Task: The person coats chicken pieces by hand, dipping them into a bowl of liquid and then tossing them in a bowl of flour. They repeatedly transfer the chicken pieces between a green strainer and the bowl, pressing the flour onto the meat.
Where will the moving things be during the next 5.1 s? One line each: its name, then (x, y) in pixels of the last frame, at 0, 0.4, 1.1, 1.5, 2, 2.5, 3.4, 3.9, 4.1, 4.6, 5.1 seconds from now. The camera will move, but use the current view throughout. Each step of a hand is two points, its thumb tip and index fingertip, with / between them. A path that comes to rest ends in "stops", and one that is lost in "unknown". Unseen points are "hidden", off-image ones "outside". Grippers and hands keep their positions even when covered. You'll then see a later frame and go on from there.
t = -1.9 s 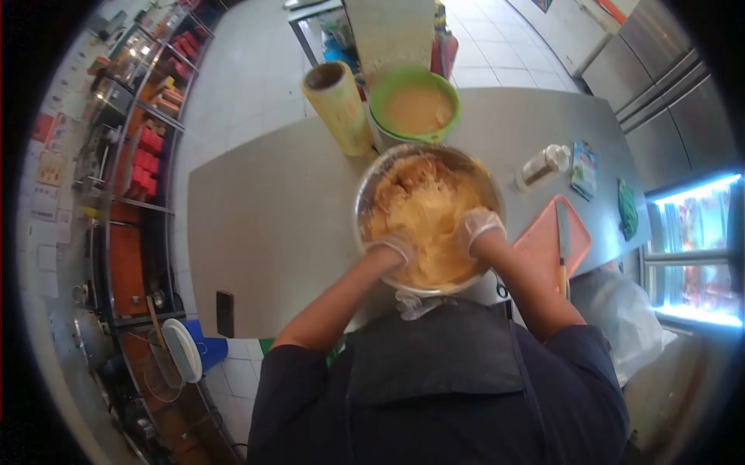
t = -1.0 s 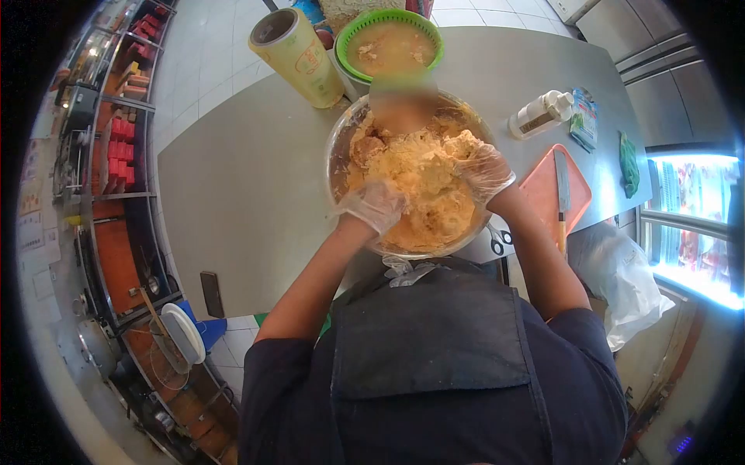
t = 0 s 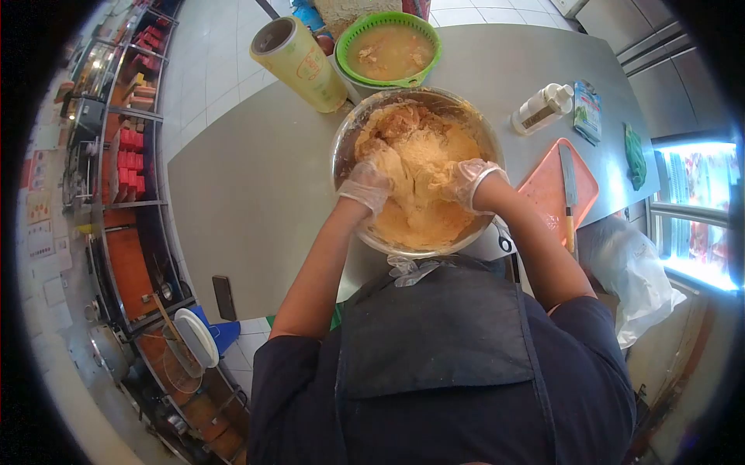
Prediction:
flour-coated chicken piece: (440, 177) (433, 181) (435, 162) (439, 152) (433, 153) (433, 99) (395, 51) hidden hidden hidden hidden
flour-coated chicken piece: (387, 165) (395, 187) (400, 173) (400, 166) (401, 163) (378, 171) (377, 177) (383, 180) (372, 166) (372, 23) (376, 37)
left hand: (392, 187)/(383, 174) (389, 194)/(385, 188) (393, 178)/(397, 174) (397, 176)/(399, 170) (398, 177)/(396, 175) (378, 183)/(373, 169) (381, 190)/(379, 174) (382, 194)/(379, 176) (378, 180)/(372, 154) (367, 29)/(359, 27) (380, 35)/(369, 33)
right hand: (458, 196)/(461, 191) (451, 195)/(449, 191) (439, 173)/(440, 165) (441, 166)/(439, 155) (440, 163)/(435, 154) (423, 119)/(419, 114) (405, 42)/(406, 37) (410, 45)/(406, 40) (429, 67)/(417, 51) (458, 211)/(455, 193) (457, 210)/(455, 185)

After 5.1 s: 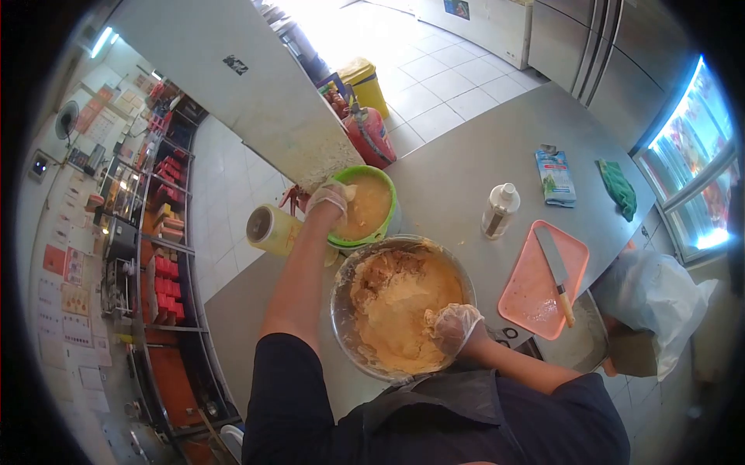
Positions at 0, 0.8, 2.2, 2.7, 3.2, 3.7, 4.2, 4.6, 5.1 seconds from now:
flour-coated chicken piece: hidden hidden hidden hidden (374, 319) (376, 323) (362, 318) (389, 309) (382, 311)
left hand: (350, 189)/(342, 188) (377, 324)/(377, 322) (386, 322)/(386, 323) (396, 335)/(392, 334) (378, 322)/(384, 314) (364, 314)/(373, 307) (356, 315)/(359, 313) (394, 315)/(396, 310) (388, 317)/(389, 311)
right hand: (437, 335)/(431, 316) (431, 330)/(438, 319) (418, 321)/(419, 310) (428, 342)/(433, 336) (408, 341)/(412, 329) (397, 321)/(404, 318) (392, 342)/(400, 331) (405, 320)/(404, 306) (392, 317)/(385, 302)

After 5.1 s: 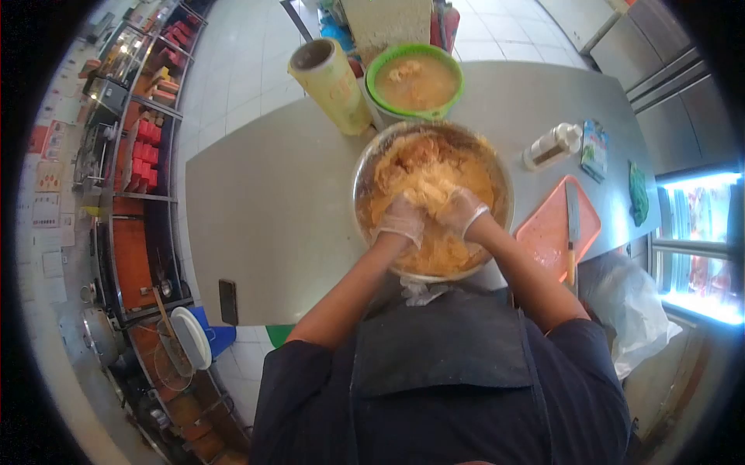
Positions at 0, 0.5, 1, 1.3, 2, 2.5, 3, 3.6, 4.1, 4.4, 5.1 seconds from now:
flour-coated chicken piece: (438, 195) (437, 183) (434, 182) (437, 86) (440, 81) (437, 83) hidden hidden hidden hidden hidden
flour-coated chicken piece: (413, 195) (410, 192) (410, 208) (405, 218) (404, 217) (407, 217) (404, 217) (404, 217) (406, 216) (405, 187) (401, 78)
left hand: (419, 203)/(419, 198) (419, 197)/(415, 194) (415, 222)/(412, 216) (406, 224)/(405, 221) (405, 225)/(404, 221) (406, 227)/(404, 222) (403, 227)/(401, 223) (406, 227)/(402, 225) (409, 225)/(406, 220) (403, 189)/(401, 184) (403, 77)/(394, 67)
right hand: (431, 202)/(426, 184) (435, 209)/(439, 190) (435, 196)/(438, 184) (443, 84)/(450, 79) (449, 83)/(453, 77) (451, 83)/(446, 75) (461, 84)/(457, 80) (418, 80)/(414, 73) (441, 79)/(441, 75) (468, 178)/(467, 165) (483, 228)/(476, 205)

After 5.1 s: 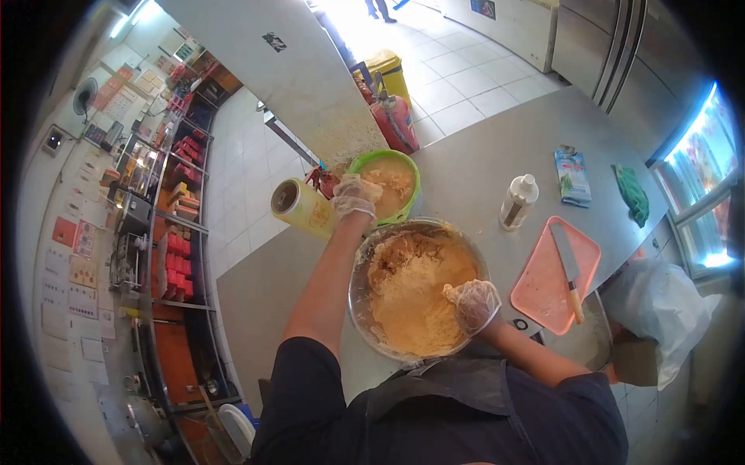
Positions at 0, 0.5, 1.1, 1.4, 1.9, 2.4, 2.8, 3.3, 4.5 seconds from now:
flour-coated chicken piece: (368, 189) (357, 200) hidden hidden hidden hidden hidden hidden hidden
left hand: (368, 188)/(360, 181) (361, 213)/(360, 207) (365, 221)/(363, 217) (393, 305)/(391, 306) (399, 318)/(402, 310) (404, 313)/(403, 309) (385, 291)/(403, 296) (404, 284)/(421, 279) (412, 313)/(412, 307)
right hand: (459, 307)/(447, 289) (458, 307)/(447, 291) (460, 308)/(448, 291) (457, 292)/(447, 279) (434, 311)/(435, 305) (430, 300)/(440, 299) (409, 310)/(419, 302) (397, 311)/(405, 304) (388, 202)/(387, 210)

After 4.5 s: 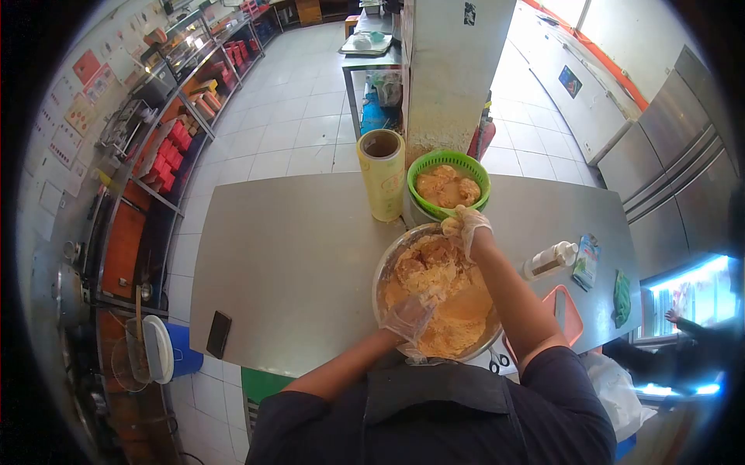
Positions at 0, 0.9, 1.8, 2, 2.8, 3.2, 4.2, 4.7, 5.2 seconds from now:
green plastic strainer: (448, 185) (450, 182) (455, 182) (461, 181) (463, 167) (465, 160) (455, 269) (462, 264) (461, 188)
left hand: (428, 312)/(427, 307) (427, 312)/(433, 300) (433, 217)/(433, 192) (443, 152)/(438, 144) (434, 153)/(432, 142) (445, 146)/(432, 121) (406, 288)/(408, 278) (408, 276)/(408, 264) (404, 268)/(405, 268)
right hand: (462, 204)/(459, 211) (454, 202)/(448, 209) (478, 203)/(479, 204) (480, 208)/(482, 208) (503, 173)/(496, 179) (499, 162)/(496, 164) (491, 297)/(495, 294) (505, 288)/(508, 286) (490, 202)/(492, 207)

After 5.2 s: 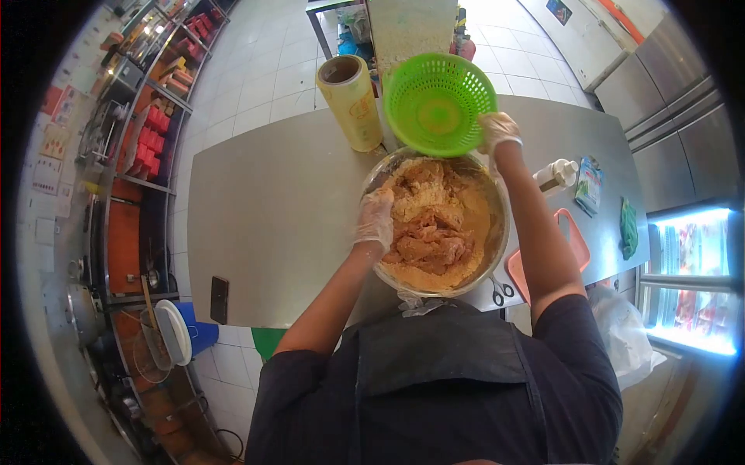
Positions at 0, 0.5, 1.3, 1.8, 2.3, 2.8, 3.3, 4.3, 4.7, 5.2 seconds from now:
left hand: (386, 196)/(388, 197) (387, 191)/(386, 198) (406, 207)/(408, 216) (373, 191)/(378, 201) (393, 186)/(379, 207) (401, 182)/(390, 189) (411, 179)/(416, 186) (400, 194)/(407, 202) (378, 211)/(383, 212) (404, 213)/(395, 216)
right hand: (474, 119)/(478, 124) (467, 145)/(462, 157) (461, 199)/(450, 208) (477, 175)/(480, 190) (450, 185)/(441, 193) (449, 162)/(459, 182) (454, 186)/(441, 184) (452, 187)/(441, 203) (467, 208)/(475, 199) (444, 212)/(436, 217)

